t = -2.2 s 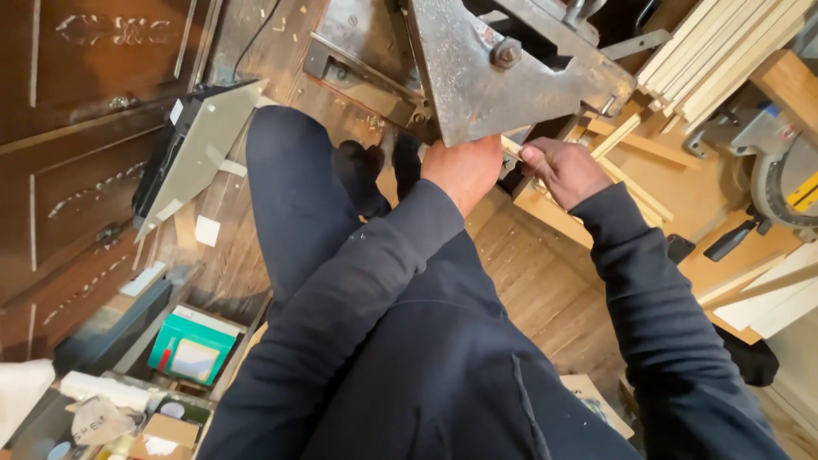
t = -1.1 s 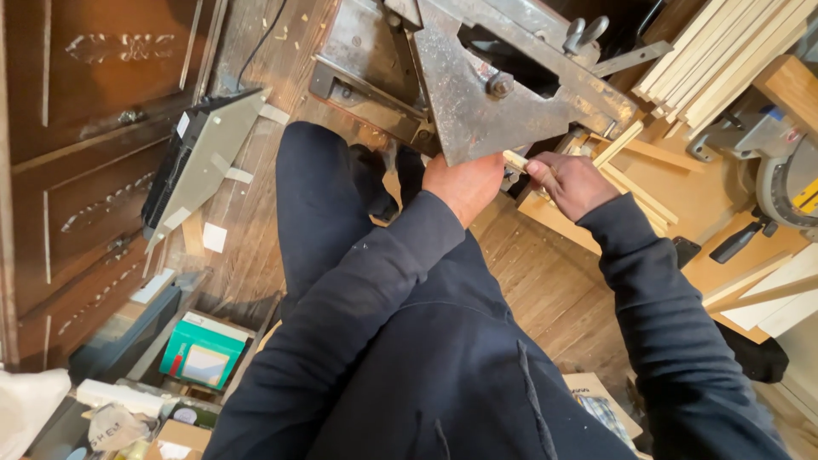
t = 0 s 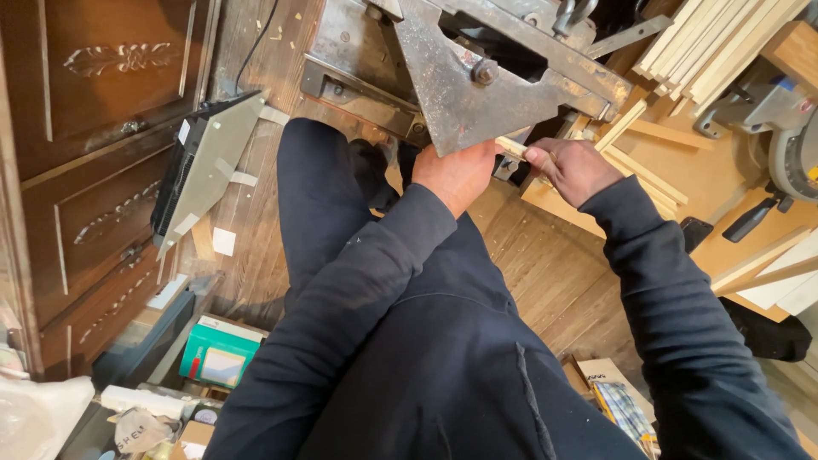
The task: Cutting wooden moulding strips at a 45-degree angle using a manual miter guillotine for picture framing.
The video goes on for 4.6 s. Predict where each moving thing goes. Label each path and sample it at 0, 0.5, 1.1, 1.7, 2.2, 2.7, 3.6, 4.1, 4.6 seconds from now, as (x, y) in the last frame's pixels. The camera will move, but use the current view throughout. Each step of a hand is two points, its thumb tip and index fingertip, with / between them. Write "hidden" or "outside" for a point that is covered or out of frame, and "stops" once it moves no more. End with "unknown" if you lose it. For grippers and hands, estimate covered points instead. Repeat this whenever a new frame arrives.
short wooden moulding strip: (514, 148) (514, 148) (514, 151) (514, 149) (514, 143) (510, 148) (560, 239) (564, 245) (540, 272)
short wooden moulding strip: (514, 144) (514, 145) (514, 148) (514, 145) (514, 139) (510, 144) (571, 239) (575, 246) (548, 274)
left hand: (494, 150)/(483, 148) (498, 152)/(482, 150) (505, 151)/(486, 139) (502, 148)/(484, 142) (497, 150)/(487, 143) (503, 143)/(479, 130) (512, 152)/(510, 152) (575, 212)/(584, 198) (575, 225)/(582, 207)
right hand: (529, 151)/(535, 166) (529, 153)/(535, 164) (527, 153)/(532, 164) (527, 151)/(534, 160) (526, 151)/(531, 162) (525, 146)/(533, 163) (585, 239)/(548, 256) (588, 249)/(546, 263) (549, 273)/(501, 282)

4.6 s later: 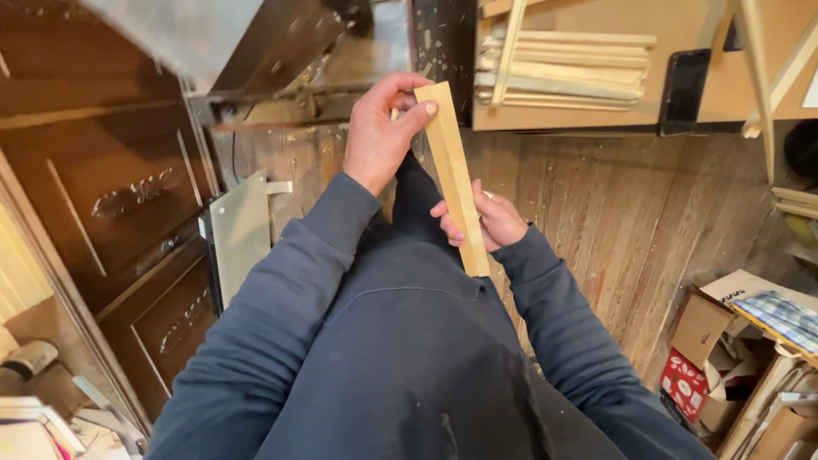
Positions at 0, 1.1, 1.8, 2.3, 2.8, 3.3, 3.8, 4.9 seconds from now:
short wooden moulding strip: (450, 179) (347, 342) (318, 328) (281, 343) (292, 319) (262, 278) (290, 289) (291, 237)
short wooden moulding strip: (459, 178) (294, 437) (273, 415) (227, 445) (254, 395) (220, 368) (244, 375) (375, 226)
left hand: (431, 109)/(428, 89) (307, 302)/(304, 289) (274, 271)/(270, 266) unknown
right hand: (477, 180)/(435, 213) (364, 345)/(352, 332) (319, 343)/(319, 340) (258, 341)/(271, 336) (292, 333)/(266, 343) (305, 325)/(303, 297) (319, 309)/(308, 305) (413, 219)/(402, 211)

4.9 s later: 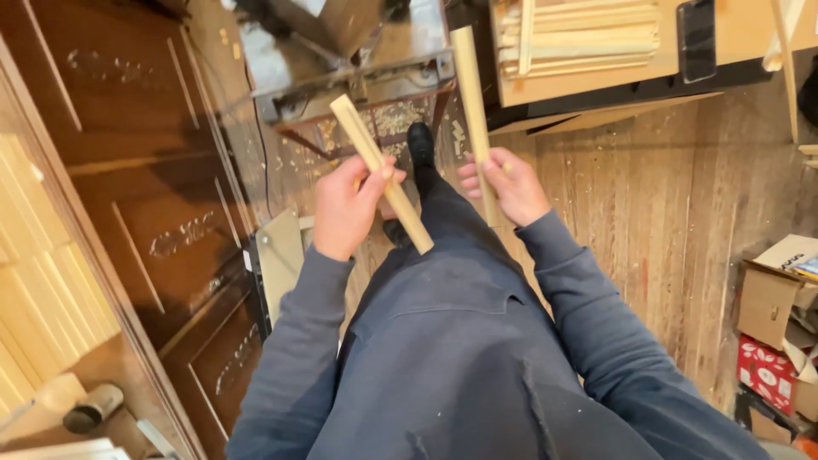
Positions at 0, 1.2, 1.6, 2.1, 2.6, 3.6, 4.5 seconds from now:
short wooden moulding strip: (382, 174) (447, 32) (460, 22) (569, 64) (562, 36) (573, 15) (573, 15)
short wooden moulding strip: (476, 124) (574, 39) stops
short wooden moulding strip: (507, 38) (507, 38) (507, 38) (507, 38) (507, 38) (492, 33) (539, 20)
left hand: (387, 170)/(391, 161) (435, 102)/(430, 94) (461, 33)/(459, 24) (405, 125)/(405, 117) (399, 144)/(397, 136) (399, 143)/(397, 138) (398, 136)/(402, 133)
right hand: (485, 161)/(470, 160) (536, 101)/(526, 101) (443, 135)/(436, 137) (552, 85)/(549, 101) (558, 58)/(572, 64) (495, 19)/(511, 39) (597, 13)/(587, 23)

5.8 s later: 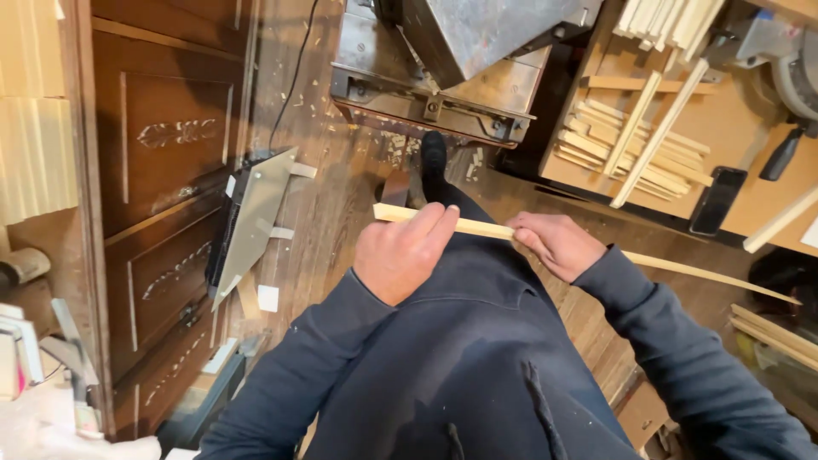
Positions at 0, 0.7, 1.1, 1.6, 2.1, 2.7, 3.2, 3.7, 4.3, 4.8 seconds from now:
long wooden moulding strip: (575, 247) (619, 191) (640, 132) (656, 120) (674, 113) (720, 123) (737, 124) (734, 125) (732, 120) (743, 136)
left hand: (438, 227)/(452, 201) (367, 194)/(367, 186) (491, 159)/(511, 125) (498, 120)/(499, 98) (499, 108)/(494, 90) (491, 93)/(487, 79) (487, 100)/(490, 89) (493, 100)/(497, 95) (489, 105)/(489, 100) (489, 107)/(486, 104)
right hand: (517, 231)/(512, 227) (559, 178)/(558, 178) (592, 120)/(590, 127) (566, 109)/(569, 129) (542, 111)/(538, 121) (530, 104)/(535, 112) (521, 95)/(541, 118) (523, 97)/(537, 117) (526, 97)/(548, 120) (525, 96)/(542, 116)

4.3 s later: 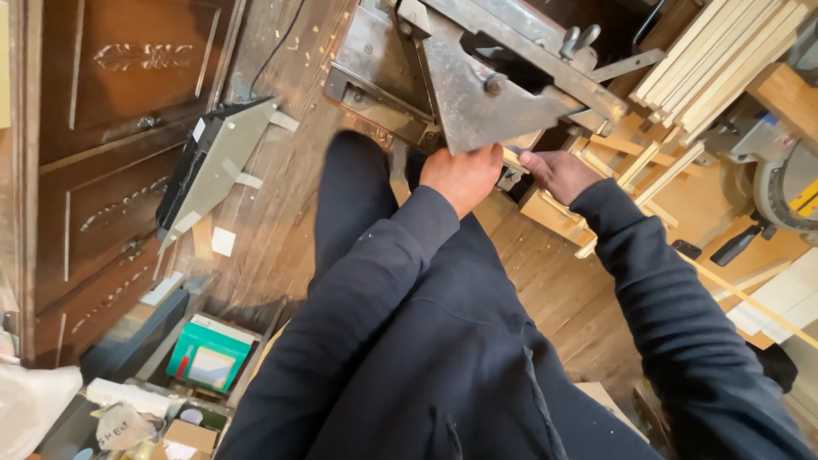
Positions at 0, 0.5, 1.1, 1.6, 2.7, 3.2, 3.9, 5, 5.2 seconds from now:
short wooden moulding strip: (652, 189) (652, 189) (652, 189) (652, 189) (652, 189) (652, 189) (652, 189) (560, 291) (510, 276)
long wooden moulding strip: (697, 266) (698, 279) (651, 260) (560, 275) (531, 165) (543, 150) (559, 155) (555, 150) (561, 156)
left hand: (487, 157)/(489, 152) (486, 158)/(484, 152) (490, 178)/(491, 169) (303, 159)/(308, 157) outside (337, 62)/(376, 38) (385, 85)/(371, 57) (365, 76)/(360, 55) (403, 62)/(399, 40)
right hand: (525, 155)/(538, 180) (524, 153)/(533, 173) (529, 188)/(538, 195) (468, 217)/(492, 222) (556, 181)/(571, 183) (558, 161)/(564, 163) (639, 178)/(628, 171) (524, 316)/(531, 318) (523, 316)/(536, 310)

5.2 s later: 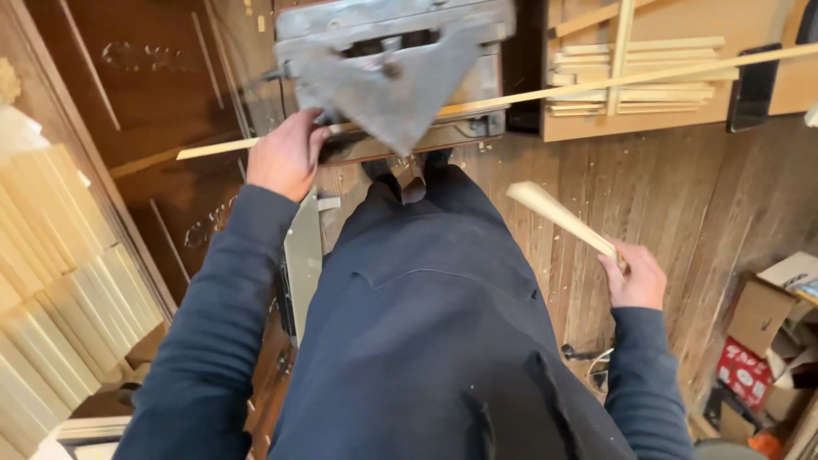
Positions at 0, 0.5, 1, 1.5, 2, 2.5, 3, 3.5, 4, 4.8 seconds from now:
short wooden moulding strip: (567, 222) (357, 162) (342, 129) (343, 129) (333, 131) (304, 133) (286, 132) (289, 121) stops
long wooden moulding strip: (505, 100) (489, 123) (511, 111) (514, 112) (519, 113) (521, 104) (415, 120) (403, 122) (386, 130) (373, 151)
left hand: (323, 130)/(313, 117) (329, 128)/(328, 126) (332, 140)/(332, 135) (332, 136)/(331, 129) (328, 138)/(340, 125) (334, 136)/(340, 126) (331, 132)/(338, 123) (330, 120)/(330, 120) (212, 163)/(202, 159) (206, 141)/(195, 132)
right hand: (600, 254)/(609, 240) (422, 157)/(409, 136) (403, 140)/(414, 121) (427, 129)/(427, 117) (450, 128)/(451, 112) (418, 150)/(390, 121) (384, 178)/(360, 135) (343, 150)/(325, 120) (342, 141)/(323, 123) (329, 148)/(315, 132)

